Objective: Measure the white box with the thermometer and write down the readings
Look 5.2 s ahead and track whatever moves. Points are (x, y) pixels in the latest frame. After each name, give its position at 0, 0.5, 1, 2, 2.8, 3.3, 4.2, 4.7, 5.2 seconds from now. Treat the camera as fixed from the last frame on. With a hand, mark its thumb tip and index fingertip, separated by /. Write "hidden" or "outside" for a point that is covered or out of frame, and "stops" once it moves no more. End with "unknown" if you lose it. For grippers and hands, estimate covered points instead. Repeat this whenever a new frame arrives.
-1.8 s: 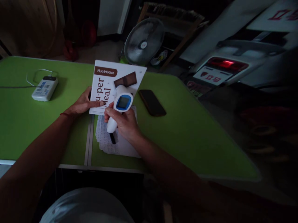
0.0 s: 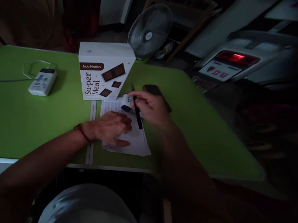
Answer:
black pen: (137, 108) (145, 100) (138, 101) (134, 106) stops
left hand: (127, 143)/(127, 132) (126, 156)/(137, 134) (126, 157)/(137, 136) (126, 141)/(118, 120) stops
right hand: (133, 101)/(125, 97) (129, 96)/(121, 101) (120, 105)/(122, 104) (118, 107)/(119, 108) (118, 107)/(119, 108) (119, 107)/(121, 108) (120, 107)/(122, 109) (119, 107)/(120, 109) (117, 108)/(119, 109)

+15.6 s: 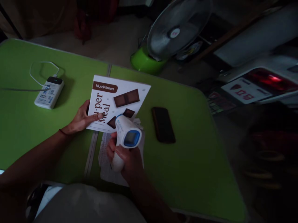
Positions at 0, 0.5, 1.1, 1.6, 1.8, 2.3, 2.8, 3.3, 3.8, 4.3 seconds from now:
white NutriMotion box: (116, 104) (116, 104) (116, 104) (116, 104) (116, 104) (116, 103) (115, 101) (115, 103) (117, 98) (115, 95)
white and blue infrared thermometer: (124, 139) (127, 133) (129, 134) (128, 132) (127, 132) (128, 133) (127, 130) (132, 134) (139, 145) (140, 129)
left hand: (105, 116)/(98, 106) (104, 116)/(98, 106) (104, 117)/(99, 106) (105, 115)/(100, 108) (105, 116)/(100, 107) (104, 117)/(99, 107) (103, 118)/(99, 106) (103, 119)/(100, 107) (103, 116)/(99, 105) (103, 115)/(96, 97)
right hand: (111, 144)/(111, 137) (113, 140)/(114, 133) (117, 137)/(117, 132) (113, 135)/(115, 132) (113, 134)/(114, 132) (115, 134)/(115, 127) (115, 137)/(114, 133) (123, 144)/(121, 141) (137, 157)/(131, 139) (135, 134)/(140, 125)

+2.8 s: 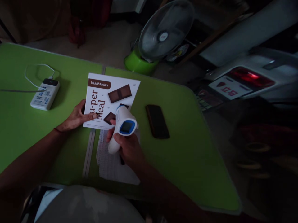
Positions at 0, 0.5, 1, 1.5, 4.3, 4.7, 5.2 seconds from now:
white and blue infrared thermometer: (122, 127) (128, 131) (135, 142) (136, 128) (138, 130) stops
black pen: (122, 159) (122, 159) (122, 159) (122, 159) (150, 160) (141, 151) (137, 143)
left hand: (99, 118)/(95, 106) (99, 118)/(96, 107) (99, 115)/(95, 105) (99, 114)/(92, 97) (121, 170)/(119, 157) (122, 196)/(136, 175) (124, 198)/(136, 175)
right hand: (111, 134)/(110, 132) (119, 141)/(118, 139) (134, 154)/(127, 137) (132, 133)/(135, 124) (141, 144)/(129, 141) (125, 139)/(123, 134) (122, 137)/(119, 133)

